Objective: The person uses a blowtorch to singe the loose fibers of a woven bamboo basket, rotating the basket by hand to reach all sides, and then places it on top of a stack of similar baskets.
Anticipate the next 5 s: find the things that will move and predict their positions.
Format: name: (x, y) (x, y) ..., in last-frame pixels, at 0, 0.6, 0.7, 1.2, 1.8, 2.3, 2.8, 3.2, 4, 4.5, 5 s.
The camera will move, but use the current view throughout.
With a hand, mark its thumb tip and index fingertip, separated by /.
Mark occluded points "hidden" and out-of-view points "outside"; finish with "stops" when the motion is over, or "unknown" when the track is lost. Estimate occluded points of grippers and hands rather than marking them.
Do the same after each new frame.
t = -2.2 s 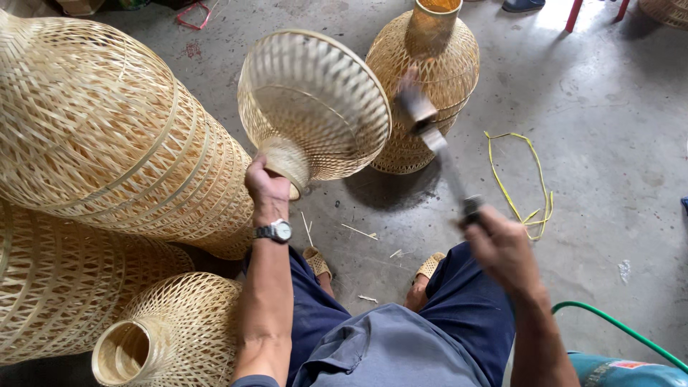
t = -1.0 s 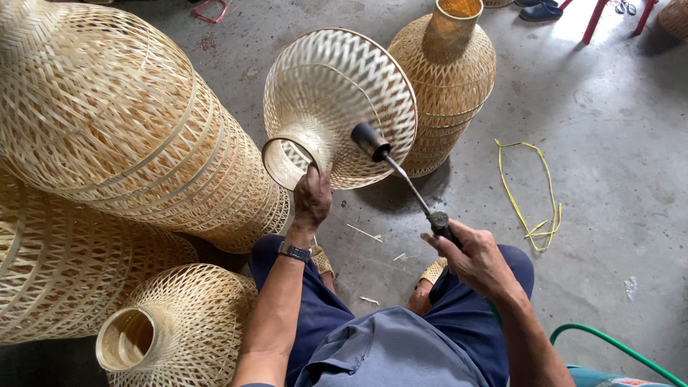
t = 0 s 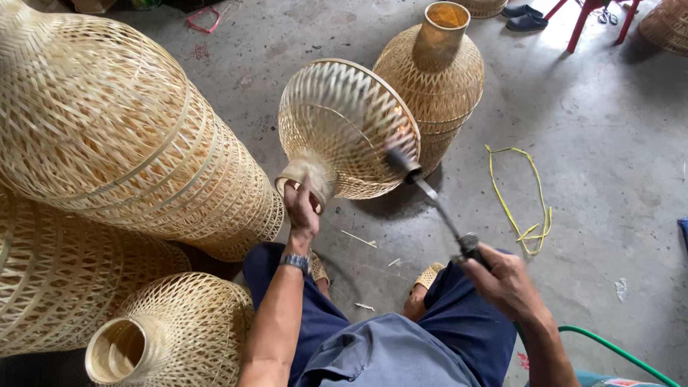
flared woven bamboo basket: (344, 133) (333, 148) (326, 145) (316, 121) (317, 112) (320, 106) (321, 105) (323, 106) (331, 118) (343, 127) (345, 135)
gas blowtorch with green hose: (441, 211) (442, 204) (428, 209) (432, 191) (437, 203) (467, 176) (425, 191) (473, 161) (474, 129) (447, 110) (406, 104)
left hand: (305, 180)/(300, 170) (311, 178)/(310, 182) (309, 183)/(310, 181) (323, 183)/(316, 203) (312, 185)/(308, 196) (304, 196)/(307, 187) (301, 186)/(322, 175) (306, 190)/(316, 181) (308, 198)/(310, 193) (320, 200)/(315, 198) (323, 192)/(317, 200)
right hand: (467, 258)/(460, 255) (460, 251)/(462, 252) (457, 253)/(458, 257) (449, 241)/(448, 249) (469, 247)/(473, 261) (481, 222)/(488, 241) (460, 233)/(467, 247) (500, 201)/(504, 219) (508, 171)/(506, 174) (479, 141)/(499, 148) (446, 129)/(459, 125)

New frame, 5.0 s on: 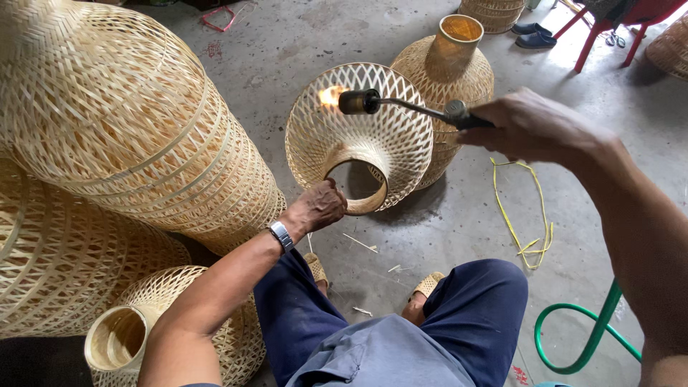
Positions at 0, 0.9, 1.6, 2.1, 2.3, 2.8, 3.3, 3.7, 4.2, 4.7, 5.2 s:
flared woven bamboo basket: (358, 138) (335, 124) (324, 125) (322, 133) (325, 145) (379, 175) (385, 202) (417, 211) (423, 205) (396, 150) (388, 140)
gas blowtorch with green hose: (425, 110) (517, 146) (497, 204) (518, 203) (525, 188) (438, 131) (506, 125) (513, 125) (519, 116) (415, 155) (440, 130)
left hand: (332, 192)/(326, 199) (292, 179)/(287, 180) (275, 170)/(281, 165) (262, 182)/(275, 174) (260, 178)/(275, 169) (305, 193)/(326, 186) (333, 213)/(350, 205) (304, 213)/(326, 199) (328, 212)/(325, 192) (302, 162)/(292, 137) (289, 156)/(276, 130)
right hand: (463, 136)/(474, 134) (560, 188)/(557, 192) (529, 244)/(534, 262) (547, 239)/(549, 256) (554, 223)/(556, 239) (479, 169)/(473, 173) (499, 175)/(509, 191) (503, 174)/(515, 184) (508, 170)/(529, 181) (447, 211)/(451, 202) (446, 194)/(449, 192)

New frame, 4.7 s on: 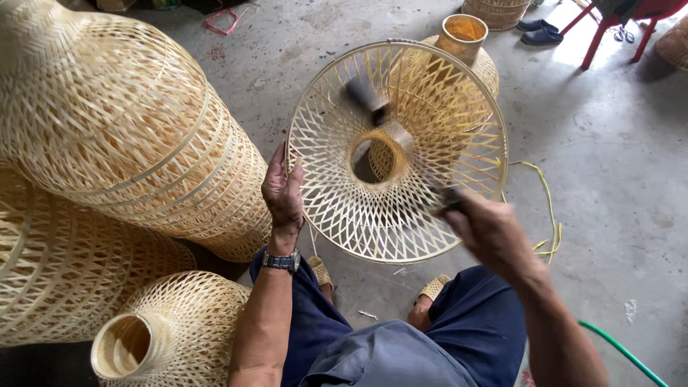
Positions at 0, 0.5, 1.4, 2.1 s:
flared woven bamboo basket: (394, 151) (386, 141) (322, 88) (328, 88)
gas blowtorch with green hose: (414, 156) (439, 130) (438, 223) (407, 207)
left hand: (299, 165)/(289, 140) (286, 159)/(272, 133) (237, 141)/(216, 115) (224, 135)/(202, 112)
right hand: (447, 213)/(451, 204) (446, 195)/(449, 193) (461, 267)/(462, 264) (425, 257)/(428, 260)

